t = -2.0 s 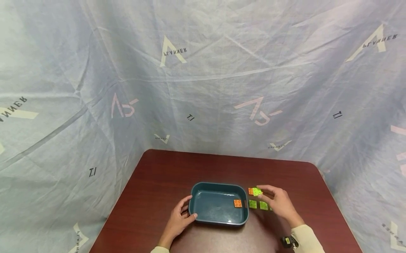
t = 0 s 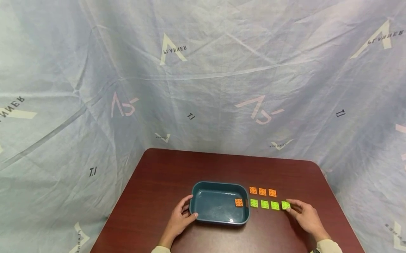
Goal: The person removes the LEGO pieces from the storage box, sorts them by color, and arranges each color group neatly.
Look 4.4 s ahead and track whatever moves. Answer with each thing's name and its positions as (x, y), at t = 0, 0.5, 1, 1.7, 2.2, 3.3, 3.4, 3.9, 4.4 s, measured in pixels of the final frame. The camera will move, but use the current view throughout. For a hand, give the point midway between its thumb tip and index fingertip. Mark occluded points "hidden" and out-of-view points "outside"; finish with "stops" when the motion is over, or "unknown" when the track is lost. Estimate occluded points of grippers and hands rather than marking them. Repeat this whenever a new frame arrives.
right hand: (288, 206) (288, 208) (288, 207) (288, 207) (280, 198) (255, 194) (252, 194) (241, 193) (235, 195)

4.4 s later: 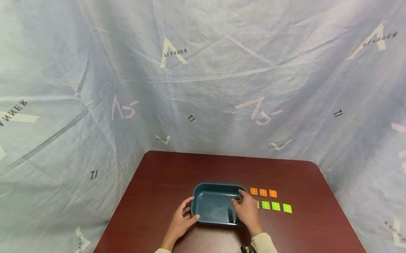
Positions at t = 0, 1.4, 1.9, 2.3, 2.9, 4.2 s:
orange square LEGO brick: (239, 202) (230, 199) (229, 199) (229, 195) (242, 186) (289, 189)
right hand: (236, 196) (230, 200) (229, 200) (229, 196) (242, 188) (290, 191)

